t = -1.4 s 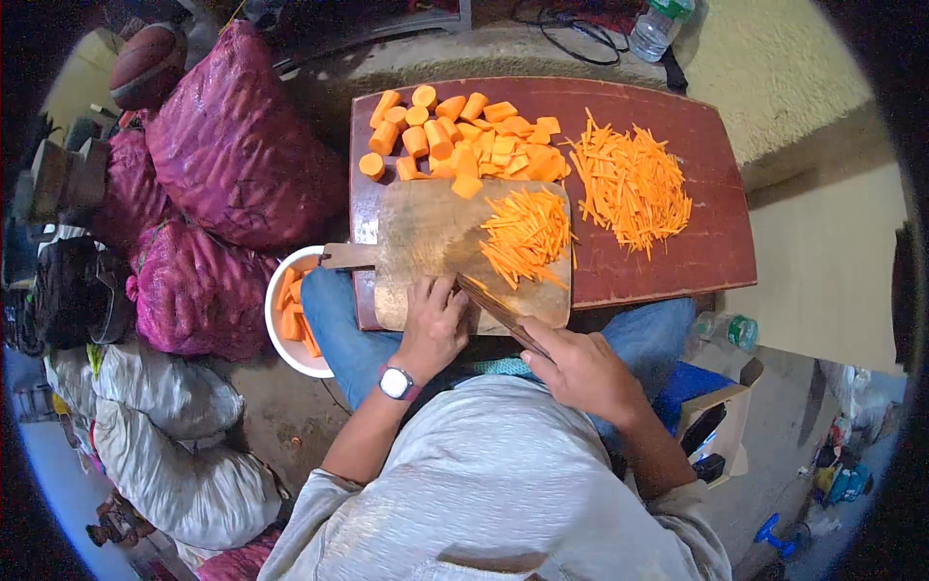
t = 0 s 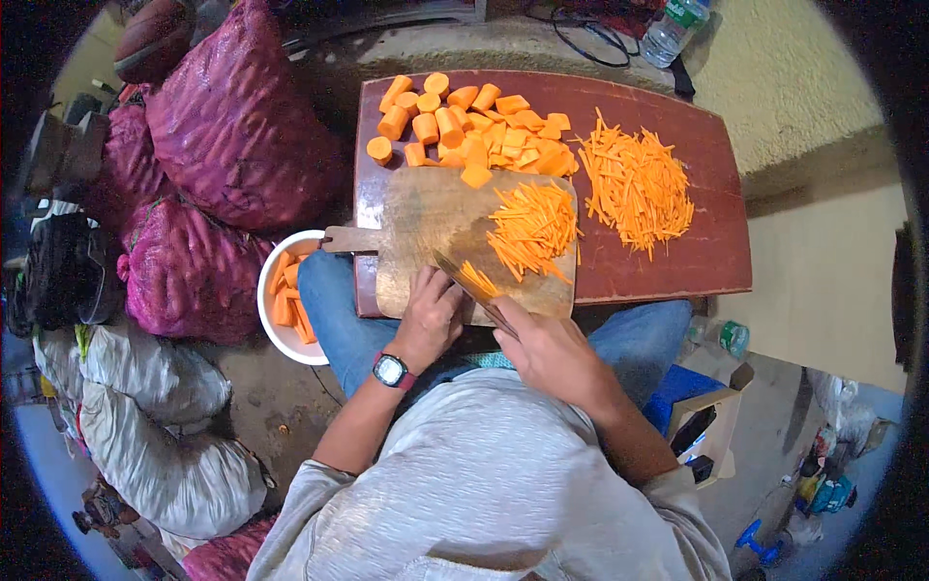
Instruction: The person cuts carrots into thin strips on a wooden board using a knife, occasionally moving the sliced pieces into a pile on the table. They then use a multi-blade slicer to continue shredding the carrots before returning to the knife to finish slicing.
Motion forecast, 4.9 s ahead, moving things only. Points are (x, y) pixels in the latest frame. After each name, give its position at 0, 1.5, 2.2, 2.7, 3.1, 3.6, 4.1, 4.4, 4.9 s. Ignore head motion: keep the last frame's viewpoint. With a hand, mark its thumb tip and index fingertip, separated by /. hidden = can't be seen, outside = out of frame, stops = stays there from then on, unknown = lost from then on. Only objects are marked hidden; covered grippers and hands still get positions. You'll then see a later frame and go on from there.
cleaver knife with wooden handle: (476, 290) (478, 303) (490, 300) (477, 302) (499, 299) (542, 266) (515, 302) (500, 307) (498, 306)
carrot piece: (473, 280) (472, 285) (469, 284) (473, 282) (471, 281) (514, 248) hidden hidden hidden
left hand: (459, 308)/(469, 284) (456, 308)/(462, 289) (455, 302)/(458, 288) (456, 301)/(459, 290) (453, 298)/(453, 288) (454, 296)/(455, 291) (465, 202)/(463, 181) (480, 172)/(472, 140) (471, 164)/(477, 153)
right hand: (499, 339)/(499, 309) (504, 347)/(505, 315) (511, 338)/(512, 309) (503, 342)/(501, 314) (513, 335)/(511, 307) (561, 302)/(556, 272) (530, 339)/(529, 309) (518, 349)/(519, 317) (515, 347)/(516, 313)

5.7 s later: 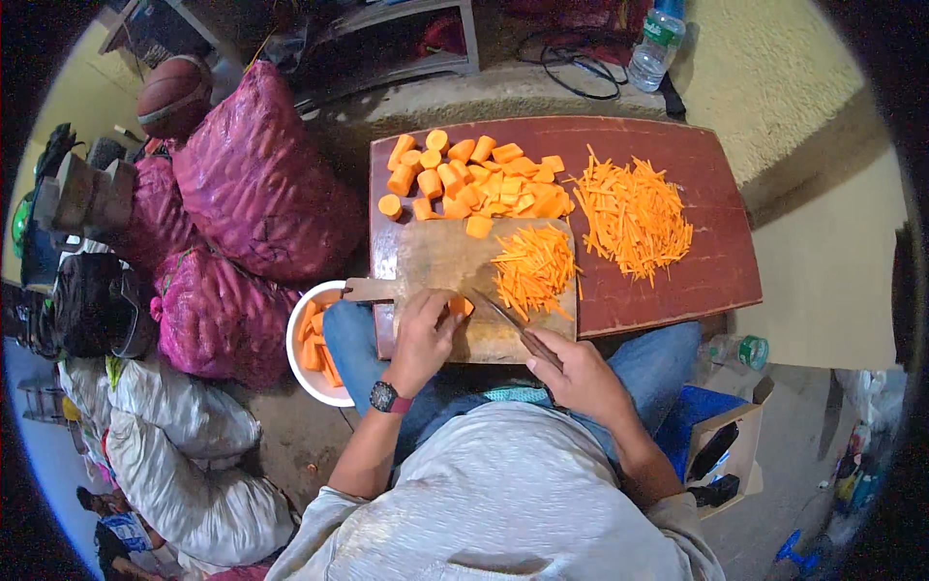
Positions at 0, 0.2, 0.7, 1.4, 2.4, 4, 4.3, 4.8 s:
cleaver knife with wooden handle: (517, 328) (509, 324) (521, 322) (503, 337) (476, 317) (486, 330) (480, 324) (479, 325)
carrot piece: (459, 305) (460, 304) (473, 298) (485, 315) stops
left hand: (454, 319)/(454, 298) (456, 323)/(454, 301) (466, 323)/(473, 302) (471, 338)/(476, 315) (472, 337)/(474, 311) (473, 335)/(472, 319) stops
right hand: (531, 363)/(529, 335) (525, 360)/(521, 332) (534, 351)/(525, 325) (521, 376)/(526, 353) (503, 359)/(503, 335) stops

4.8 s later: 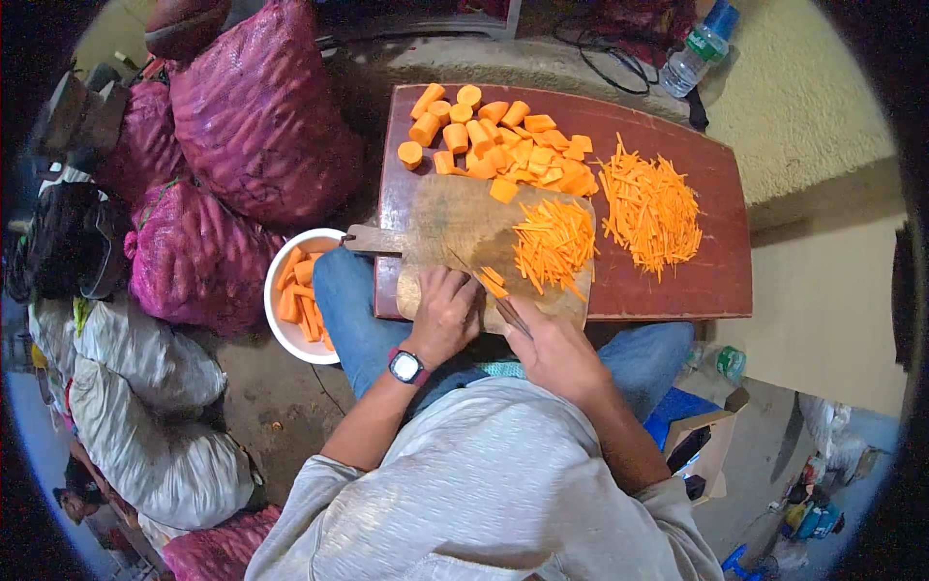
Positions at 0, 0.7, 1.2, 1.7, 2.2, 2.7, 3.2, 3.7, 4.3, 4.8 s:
cleaver knife with wooden handle: (491, 292) (547, 288) (520, 305) (525, 311) (532, 310) (529, 299) (524, 306) (516, 293) (510, 290) (507, 295)
carrot piece: (491, 282) (549, 268) hidden hidden hidden hidden hidden hidden hidden hidden
carrot piece: hidden hidden hidden hidden (496, 181) (487, 280) (495, 282) stops
left hand: (477, 301)/(480, 286) (469, 240)/(470, 230) (482, 167)/(493, 141) (555, 185)/(569, 163) (488, 191)/(490, 168) (486, 301)/(480, 274) (483, 313)/(494, 285) (496, 306)/(500, 282) (483, 317)/(495, 286) (489, 312)/(498, 287)
right hand: (509, 332)/(512, 302) (557, 321)/(556, 291) (537, 348)/(537, 321) (537, 348)/(536, 319) (541, 342)/(541, 318) (543, 334)/(537, 309) (543, 359)/(548, 322) (532, 338)/(536, 308) (528, 335)/(531, 300) (527, 339)/(529, 312)

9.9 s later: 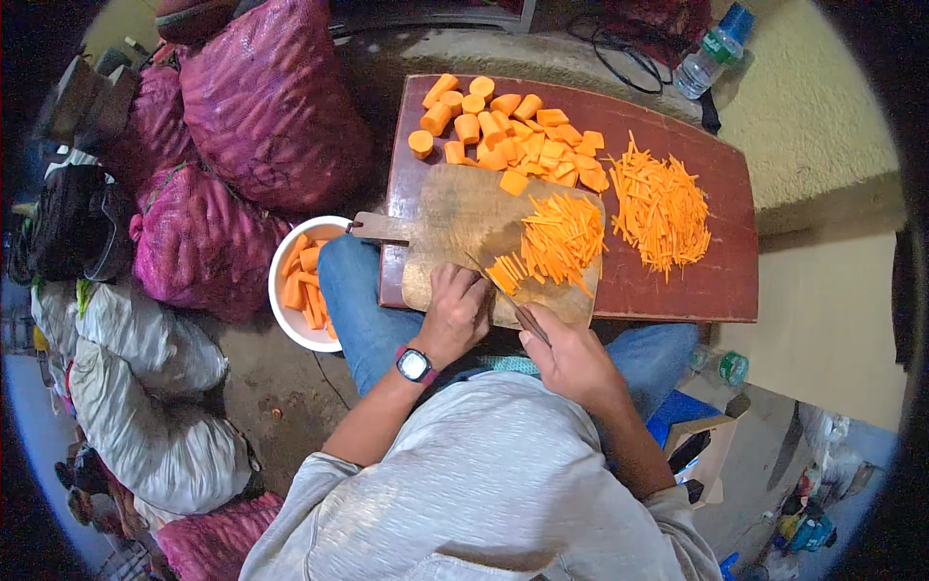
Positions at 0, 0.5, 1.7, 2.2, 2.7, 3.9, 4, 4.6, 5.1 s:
cleaver knife with wooden handle: (509, 299) (529, 275) (565, 269) (506, 283) (518, 274) (689, 221) (665, 212) (617, 229) (658, 226)
carrot piece: (505, 273) (501, 275) (550, 252) hidden hidden hidden hidden hidden hidden
small pile of carrot strips: (563, 237) (563, 237) (563, 237) (563, 237) (561, 237) (649, 207) (642, 212) hidden hidden
left hand: (488, 299)/(491, 283) (478, 286)/(479, 277) (483, 275)/(485, 265) (467, 268)/(469, 253) (479, 278)/(479, 259) (483, 274)/(484, 259) (482, 275)/(484, 259) stops
right hand: (525, 337)/(524, 314) (544, 313)/(542, 289) (572, 306)/(576, 274) (516, 332)/(518, 291) (525, 329)/(519, 284) (695, 227)/(690, 209) (678, 238)/(677, 217) (625, 258)/(621, 238) (667, 253)/(669, 234)

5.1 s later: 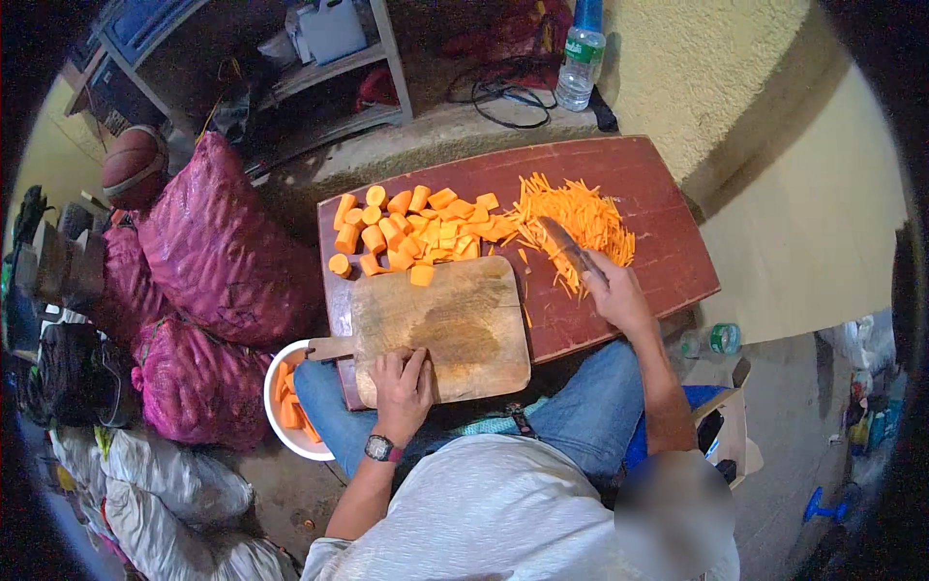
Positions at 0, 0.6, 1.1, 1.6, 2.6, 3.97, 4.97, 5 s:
cleaver knife with wooden handle: (572, 254) (541, 257) (511, 258) (550, 266) (525, 268) (560, 289) (574, 256) (581, 258)
right hand: (588, 275)/(586, 256) (547, 267)/(542, 252) (522, 277)/(518, 267) (557, 275)/(550, 269) (542, 285)/(533, 271) (570, 321)/(570, 299) (581, 288)/(580, 267) (587, 286)/(585, 266)

